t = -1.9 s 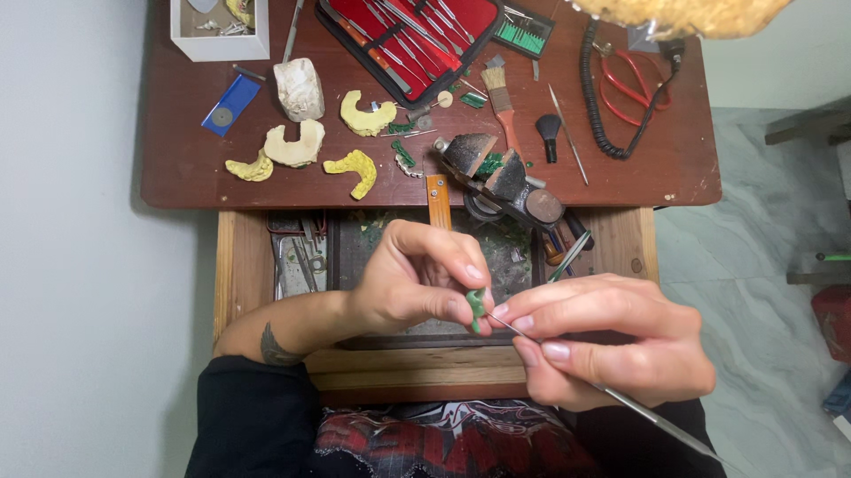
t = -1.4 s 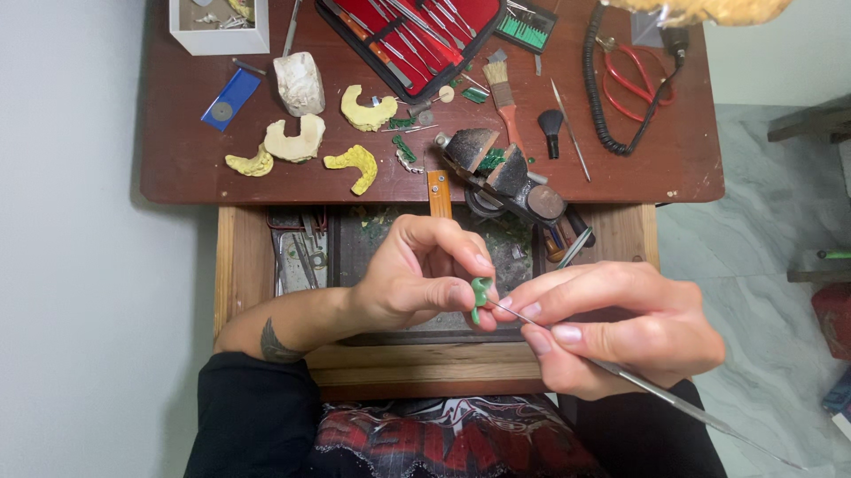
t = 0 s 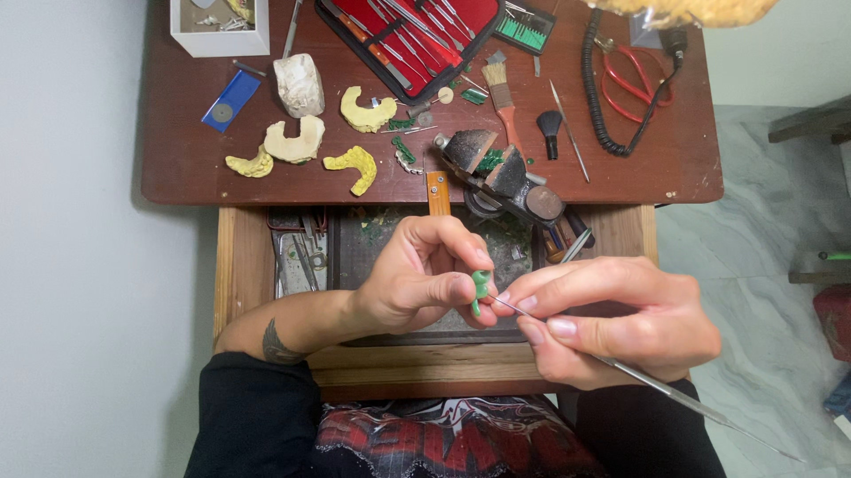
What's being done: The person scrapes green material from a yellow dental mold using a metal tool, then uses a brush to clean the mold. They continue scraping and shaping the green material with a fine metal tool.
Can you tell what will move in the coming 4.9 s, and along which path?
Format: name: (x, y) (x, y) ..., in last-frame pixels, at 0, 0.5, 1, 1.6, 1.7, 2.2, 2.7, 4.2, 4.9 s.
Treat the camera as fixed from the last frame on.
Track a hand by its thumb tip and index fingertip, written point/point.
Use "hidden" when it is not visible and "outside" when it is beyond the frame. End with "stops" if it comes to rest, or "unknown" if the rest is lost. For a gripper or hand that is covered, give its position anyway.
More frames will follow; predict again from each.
small green wax piece: (479, 289) (481, 291) (482, 291) (484, 289) (484, 289) (481, 287) (481, 288) (486, 292) (478, 307)
long double-ended metal carving tool: (641, 376) (649, 379) (647, 380) (659, 377) (658, 378) (654, 379) (653, 382) (674, 377) (646, 409)
left hand: (466, 291)/(478, 266) (469, 292)/(481, 267) (471, 291)/(482, 268) (473, 290)/(484, 268) (472, 290)/(484, 267) (471, 287)/(483, 265) (474, 287)/(482, 265) (474, 293)/(486, 270) (469, 324)/(474, 280)
right hand: (521, 315)/(558, 328) (527, 314)/(564, 330) (522, 317)/(558, 329) (530, 321)/(562, 327) (529, 317)/(564, 329) (527, 316)/(567, 328) (522, 315)/(560, 330) (535, 320)/(565, 325) (544, 372)/(561, 356)

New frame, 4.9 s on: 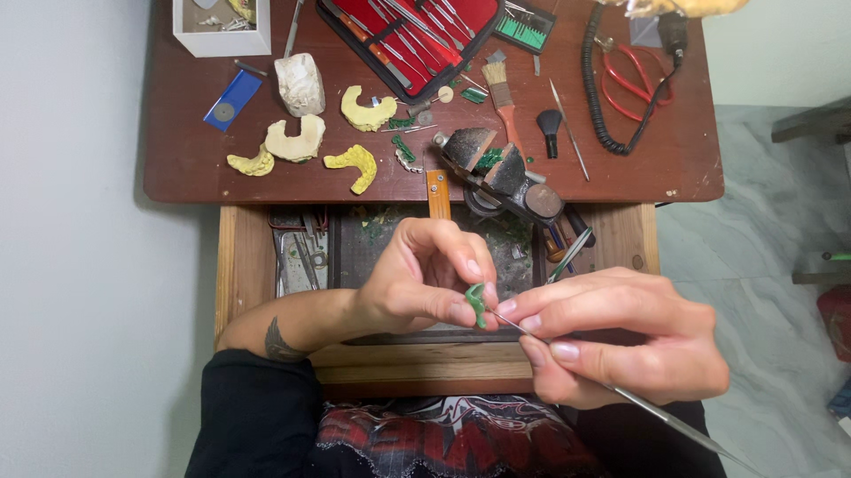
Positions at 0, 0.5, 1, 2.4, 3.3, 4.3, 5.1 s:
small green wax piece: (476, 304) (484, 289) (484, 289) (487, 287) (490, 284) (476, 314) (477, 319)
long double-ended metal carving tool: (641, 404) (652, 345) (645, 326) (655, 311) (663, 317) (637, 400) (640, 401)
left hand: (467, 321)/(472, 277) (473, 298)/(470, 275) (468, 298)/(467, 279) (473, 288)/(467, 280) (477, 286)/(467, 275) (468, 327)/(471, 262) (465, 331)/(473, 266)
right hand: (541, 367)/(557, 351) (537, 322)/(575, 319) (540, 321)/(568, 313) (532, 309)/(561, 303) (534, 311)/(562, 305) (509, 361)/(549, 360) (512, 364)/(549, 363)

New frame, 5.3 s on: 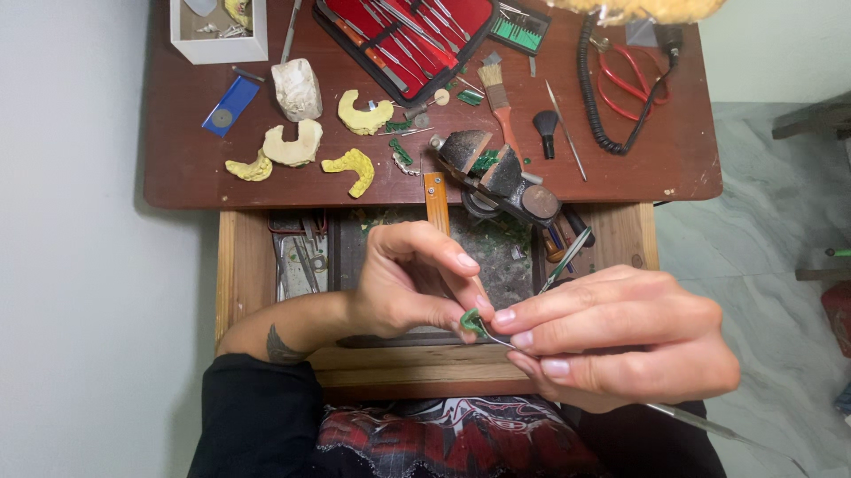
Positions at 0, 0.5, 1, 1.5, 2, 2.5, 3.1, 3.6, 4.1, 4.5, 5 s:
small green wax piece: (472, 321) (470, 321) (468, 325) (468, 324) (472, 328) (473, 311) (473, 298) (469, 283) stops
long double-ended metal carving tool: (637, 401) (633, 396) (635, 389) (641, 391) (652, 391) (651, 376) (629, 391) (614, 370) (614, 364) (612, 357) (617, 358)
left hand: (460, 331)/(467, 268) (455, 329)/(461, 269) (456, 334)/(459, 276) (456, 336)/(457, 278) (462, 336)/(456, 288) (461, 320)/(468, 290) (480, 320)/(468, 281) (471, 299)/(449, 285) (467, 290)/(440, 280) (451, 282)/(438, 282) (451, 284)/(437, 280)
right hand: (504, 360)/(545, 366) (509, 351)/(543, 361) (508, 349)/(545, 360) (513, 347)/(550, 359) (525, 353)/(563, 361) (528, 348)/(573, 349) (502, 328)/(542, 343) (495, 325)/(541, 327) (496, 315)/(542, 320) (489, 303)/(530, 315) (494, 305)/(536, 317)

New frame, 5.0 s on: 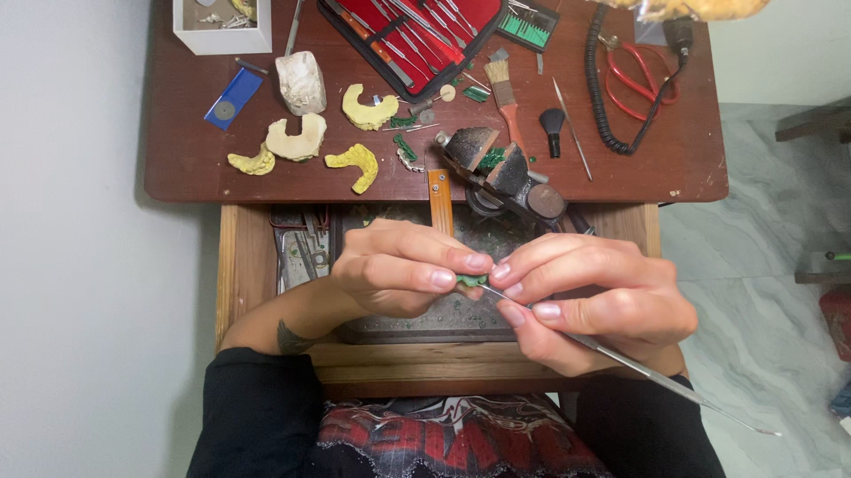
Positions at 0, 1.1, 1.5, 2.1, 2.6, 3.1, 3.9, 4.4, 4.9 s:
long double-ended metal carving tool: (628, 361) (621, 373) (633, 372) (639, 372) (634, 372) (632, 370) (638, 368) (644, 373) (630, 377)
left hand: (459, 283)/(445, 279) (462, 294)/(448, 292) (459, 292)/(457, 293) (464, 287)/(459, 292) (457, 283)/(456, 288) (452, 288)/(453, 285) (453, 290)/(454, 290) (456, 295)/(461, 295) (454, 302)/(461, 298)

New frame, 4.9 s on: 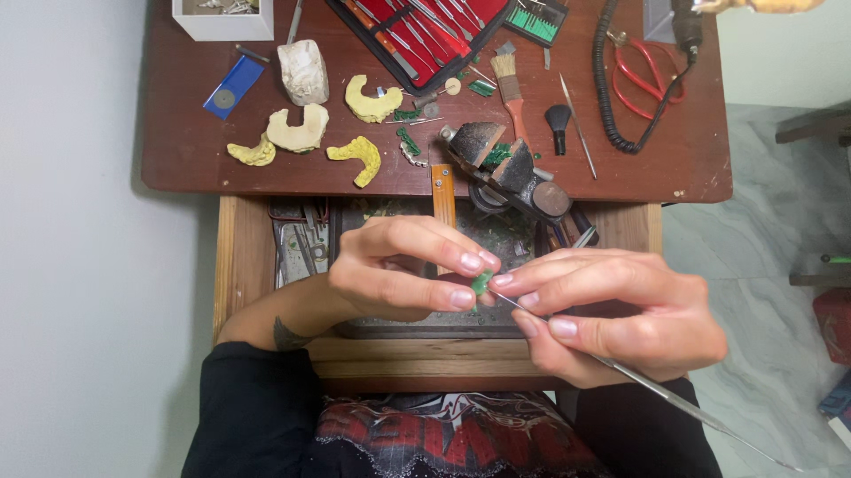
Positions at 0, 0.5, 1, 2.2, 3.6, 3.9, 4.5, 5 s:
small green wax piece: (481, 284) (479, 284) (476, 287) (475, 300) stops
long double-ended metal carving tool: (642, 381) (639, 380) (629, 379) (619, 384) (633, 382) (640, 378) stops
left hand: (461, 301)/(469, 297) (466, 296)/(468, 297) (464, 302)/(465, 299) (456, 318)/(464, 313) stops
right hand: (517, 311)/(552, 329) (514, 313)/(551, 330) (514, 316)/(549, 333) (516, 329)/(545, 344) (518, 333)/(555, 343) (516, 336)/(559, 342) (525, 337)/(566, 346) (518, 330)/(562, 342)

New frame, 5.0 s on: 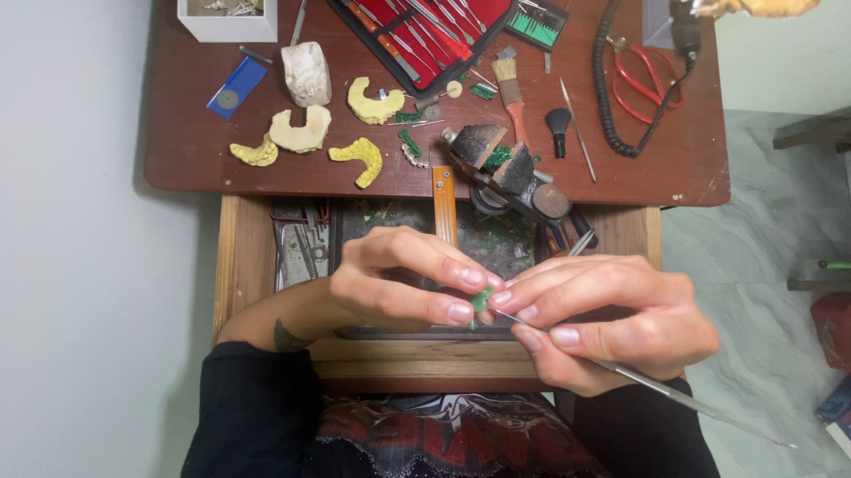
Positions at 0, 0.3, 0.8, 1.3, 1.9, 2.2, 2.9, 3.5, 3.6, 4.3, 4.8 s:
long double-ended metal carving tool: (641, 380) (643, 379) (642, 379) (645, 371) (646, 372) (648, 373) (659, 372) (648, 389) (644, 391) (635, 399) (635, 400)

